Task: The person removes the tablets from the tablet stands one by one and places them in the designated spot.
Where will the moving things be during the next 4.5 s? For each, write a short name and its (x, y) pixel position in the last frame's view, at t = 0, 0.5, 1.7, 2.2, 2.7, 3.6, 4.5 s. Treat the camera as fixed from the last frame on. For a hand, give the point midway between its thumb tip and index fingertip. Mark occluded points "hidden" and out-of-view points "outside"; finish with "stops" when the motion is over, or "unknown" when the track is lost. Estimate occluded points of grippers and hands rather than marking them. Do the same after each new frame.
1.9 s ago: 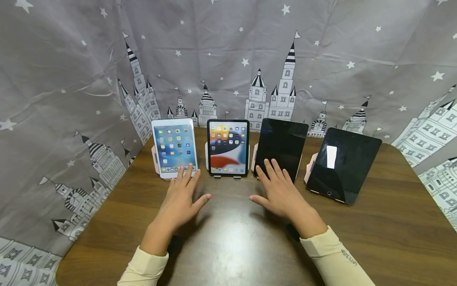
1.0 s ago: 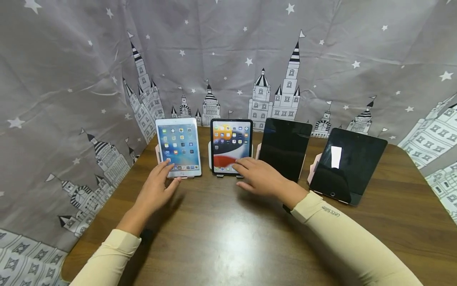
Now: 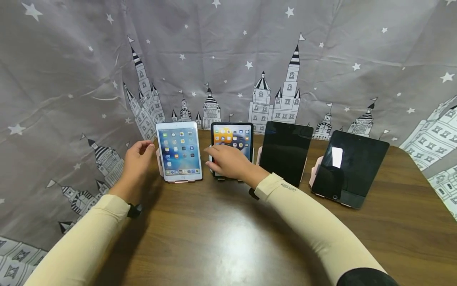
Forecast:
white tablet with blue home screen: (180, 151) (180, 151) (180, 151) (179, 152) (178, 153) (175, 162) (174, 180)
left hand: (150, 143) (150, 134) (156, 133) (153, 136) (152, 139) (151, 141) (154, 157)
right hand: (206, 157) (199, 142) (197, 136) (196, 136) (196, 139) (197, 147) (196, 163)

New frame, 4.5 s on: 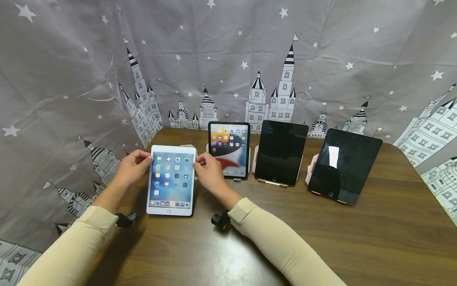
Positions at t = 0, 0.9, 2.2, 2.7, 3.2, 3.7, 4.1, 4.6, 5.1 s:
white tablet with blue home screen: (171, 180) (169, 196) (166, 212) (167, 215) (167, 217) (168, 217) (168, 218) stops
left hand: (151, 157) (152, 172) (152, 189) (153, 193) (154, 196) (154, 197) (154, 197) (156, 193) (185, 170)
right hand: (193, 162) (192, 177) (191, 194) (192, 197) (193, 199) (193, 200) (195, 200) (194, 198) (215, 177)

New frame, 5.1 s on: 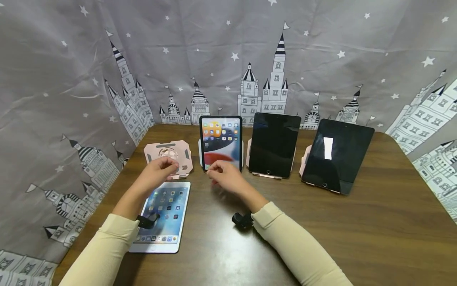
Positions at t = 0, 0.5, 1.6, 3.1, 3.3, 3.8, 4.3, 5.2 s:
black tablet with colorful home screen: (221, 144) (221, 144) (221, 143) (219, 149) (220, 151) (220, 158) (217, 168) (213, 185)
left hand: (177, 167) (190, 145) (200, 128) (197, 133) (197, 134) (198, 140) (195, 148) (192, 164)
right hand: (208, 173) (238, 145) (242, 127) (242, 134) (243, 136) (243, 142) (239, 150) (236, 166)

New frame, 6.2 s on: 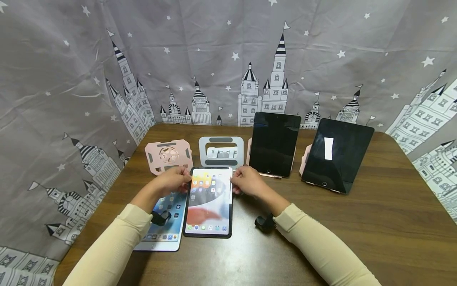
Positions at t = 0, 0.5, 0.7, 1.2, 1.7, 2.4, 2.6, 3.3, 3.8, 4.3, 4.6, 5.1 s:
black tablet with colorful home screen: (210, 201) (209, 210) (209, 211) (210, 213) stops
left hand: (190, 179) (190, 189) (190, 190) (191, 192) (191, 192) (201, 182) (215, 169) (246, 136) (253, 122) stops
right hand: (232, 182) (232, 190) (232, 192) (232, 193) (232, 193) (240, 183) (256, 170) (298, 147) (301, 134) stops

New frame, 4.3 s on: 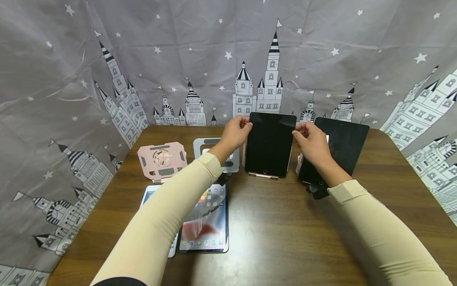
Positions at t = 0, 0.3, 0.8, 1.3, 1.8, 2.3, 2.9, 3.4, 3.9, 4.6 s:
black tablet with screen off: (270, 145) (270, 145) (270, 144) (262, 155) (256, 169) (254, 182) (253, 189) (253, 198) (253, 207) (253, 212)
left hand: (251, 122) (251, 123) (249, 124) (242, 135) (234, 149) (232, 160) (230, 167) (230, 175) (230, 184) (228, 190)
right hand: (296, 130) (296, 131) (296, 130) (289, 138) (281, 151) (278, 163) (276, 170) (276, 177) (275, 185) (273, 191)

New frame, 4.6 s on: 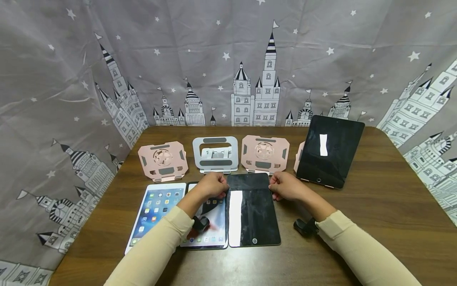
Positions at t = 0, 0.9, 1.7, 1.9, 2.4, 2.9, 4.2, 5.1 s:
black tablet with screen off: (252, 209) (253, 211) (254, 213) (253, 212) (258, 217) stops
left hand: (227, 188) (228, 189) (228, 189) (228, 189) (235, 187) (262, 175) (311, 137) (313, 128)
right hand: (271, 189) (272, 190) (272, 190) (272, 190) (278, 187) (304, 179) (361, 142) (362, 139)

